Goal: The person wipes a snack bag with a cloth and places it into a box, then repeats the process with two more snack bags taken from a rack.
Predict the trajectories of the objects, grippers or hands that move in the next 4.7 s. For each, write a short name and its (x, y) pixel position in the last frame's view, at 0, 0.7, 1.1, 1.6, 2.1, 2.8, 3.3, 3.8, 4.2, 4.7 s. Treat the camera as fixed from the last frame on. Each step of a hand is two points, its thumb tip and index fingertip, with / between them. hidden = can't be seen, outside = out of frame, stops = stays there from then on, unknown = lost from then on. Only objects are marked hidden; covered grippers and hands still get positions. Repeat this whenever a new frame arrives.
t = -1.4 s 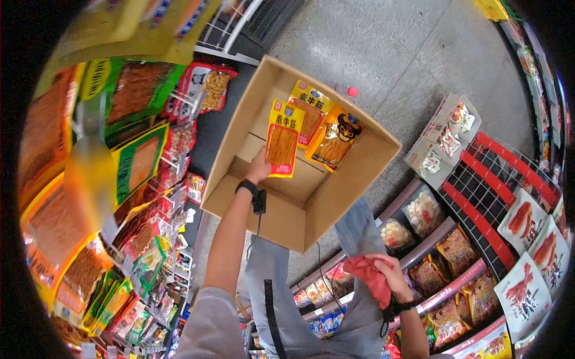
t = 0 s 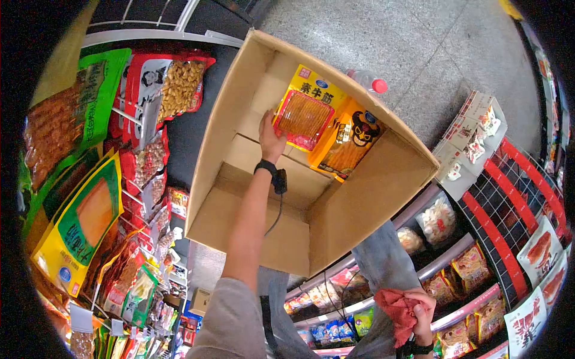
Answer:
red cloth: (398, 311) (353, 328) outside outside hidden hidden hidden hidden hidden hidden
left hand: (282, 132)/(270, 110) (301, 225)/(306, 218) (346, 348)/(357, 339) unknown
right hand: (415, 307)/(405, 296) (358, 318)/(354, 309) outside outside unknown

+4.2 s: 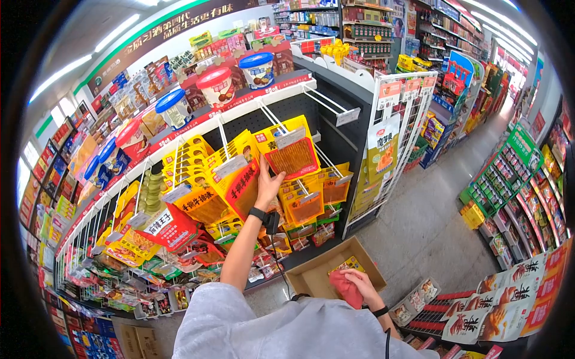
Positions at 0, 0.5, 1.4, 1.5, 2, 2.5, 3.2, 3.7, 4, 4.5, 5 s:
red cloth: (345, 289) (346, 290) (347, 293) (347, 293) (346, 296) (345, 295) (370, 281) (344, 239) (357, 237) (344, 223) (341, 231)
yellow and red snack bag: (287, 149) (287, 147) (284, 152) (285, 154) (291, 166) (310, 189) (343, 235) (362, 218) (353, 219) (353, 215) (330, 214)
left hand: (283, 172)/(261, 153) (289, 179)/(269, 160) (282, 165)/(275, 166) (280, 167)/(274, 164) (285, 178)/(280, 170) (300, 199)/(300, 195) (330, 240)/(349, 236) (339, 239)/(354, 227) (327, 225)/(358, 222) (330, 226)/(354, 213) (313, 223)/(336, 212)
right hand: (347, 275)/(341, 274) (348, 278)/(341, 277) (348, 281)/(342, 279) (349, 281)/(343, 279) (346, 282)/(340, 281) (345, 285)/(341, 279) (362, 267)/(361, 262) (346, 273)/(343, 245) (340, 268)/(347, 239) (342, 243)/(349, 210) (327, 258)/(337, 230)

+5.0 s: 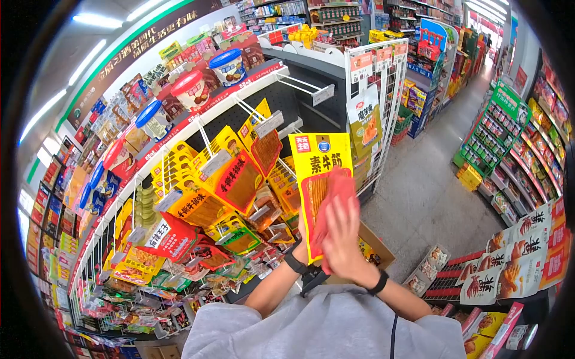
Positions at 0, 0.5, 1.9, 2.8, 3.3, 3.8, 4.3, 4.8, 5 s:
red cloth: (334, 206) (326, 213) (330, 191) (361, 230) (370, 210) (329, 219) (357, 193) (359, 207) (348, 209)
yellow and red snack bag: (323, 195) (332, 213) (329, 219) (332, 226) (354, 190) (328, 196) (327, 204) (319, 203) (328, 204)
left hand: (306, 204)/(328, 190) (316, 215)/(341, 203) (308, 205)/(328, 192) (308, 213)/(328, 202) (328, 208)/(330, 200) (312, 211)/(339, 200) (316, 212)/(340, 203) (312, 208)/(337, 200) (322, 210)/(341, 204)
right hand: (325, 237)/(330, 206) (321, 236)/(324, 203) (317, 209)/(324, 179) (356, 206)/(355, 202) (364, 221)/(370, 211) (342, 233)/(340, 212) (359, 212)/(358, 194) (357, 222)/(357, 208) (352, 223)/(350, 208)

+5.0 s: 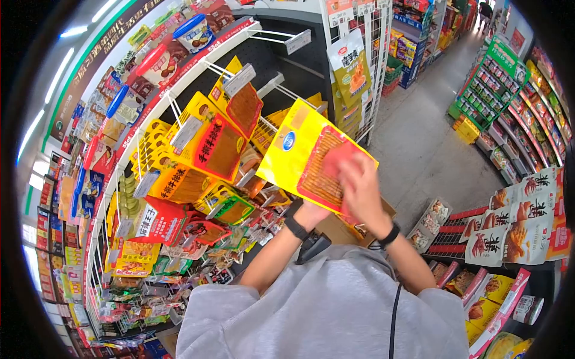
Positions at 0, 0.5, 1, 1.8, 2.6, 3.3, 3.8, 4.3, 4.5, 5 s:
red cloth: (339, 163) (327, 150) (298, 186) (305, 187) (324, 195) (368, 257) (373, 241) (372, 242) (368, 249) (378, 235)
yellow and red snack bag: (316, 160) (327, 180) (316, 177) (305, 185) (313, 184) (341, 221) (351, 207) stops
left hand: (310, 167)/(331, 159) (308, 165)/(329, 156) (298, 176)/(316, 160) (294, 173)/(309, 157) (301, 175)/(318, 166) (333, 230)/(335, 225) (342, 213)/(343, 206) (342, 212)/(345, 201) (343, 215)/(342, 205) (324, 178)/(329, 171)
right hand: (345, 179)/(341, 162) (331, 175)/(326, 160) (305, 216)/(298, 194) (312, 203)/(303, 188) (319, 217)/(324, 194) (370, 251)/(367, 252) (374, 240)/(374, 242) (373, 241)/(373, 244) (369, 248)/(368, 250) (382, 225)/(377, 224)

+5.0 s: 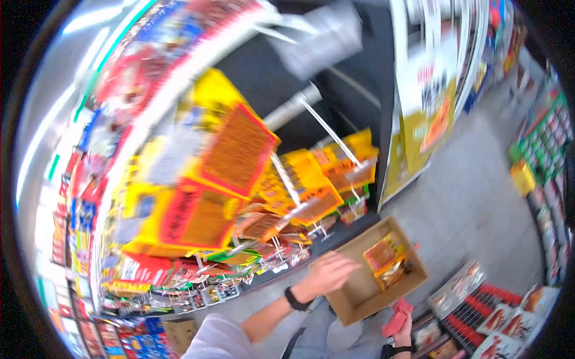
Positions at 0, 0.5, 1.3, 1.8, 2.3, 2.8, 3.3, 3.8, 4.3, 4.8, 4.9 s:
red cloth: (396, 319) (407, 291) (390, 313) (338, 329) outside (231, 353) (264, 346) outside outside outside outside
yellow and red snack bag: (229, 139) (227, 137) (262, 162) (288, 197) (298, 261) (294, 264) (288, 268) (320, 289) (289, 271) (289, 279) (297, 312)
left hand: (347, 271)/(356, 266) (201, 196)/(182, 189) (207, 203)/(198, 181) (217, 233)/(222, 211) (227, 301)/(269, 293) unknown
right hand: (406, 308)/(400, 304) (417, 275)/(409, 270) (400, 298)/(395, 290) (338, 323)/(348, 285) outside outside/(220, 342) outside/(250, 346) outside/(234, 356) outside outside outside/(290, 344)

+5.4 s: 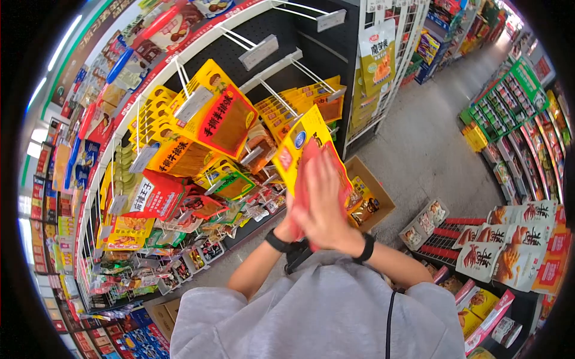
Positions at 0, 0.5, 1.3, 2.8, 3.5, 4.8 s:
red cloth: (306, 184) (306, 147) (315, 143) (344, 197) (323, 129) (318, 140)
yellow and red snack bag: (311, 162) (324, 191) (329, 195) (317, 184) (332, 195) (326, 186)
left hand: (294, 182)/(317, 160) (309, 186)/(320, 161) (311, 171)/(325, 155) (314, 164)/(294, 142) (320, 169)/(327, 149) (324, 169)/(329, 137)
right hand: (297, 205)/(313, 158) (305, 162)/(303, 112) (307, 173)/(309, 130) (332, 169)/(323, 154) (324, 156)/(331, 120) (335, 133)/(325, 127)

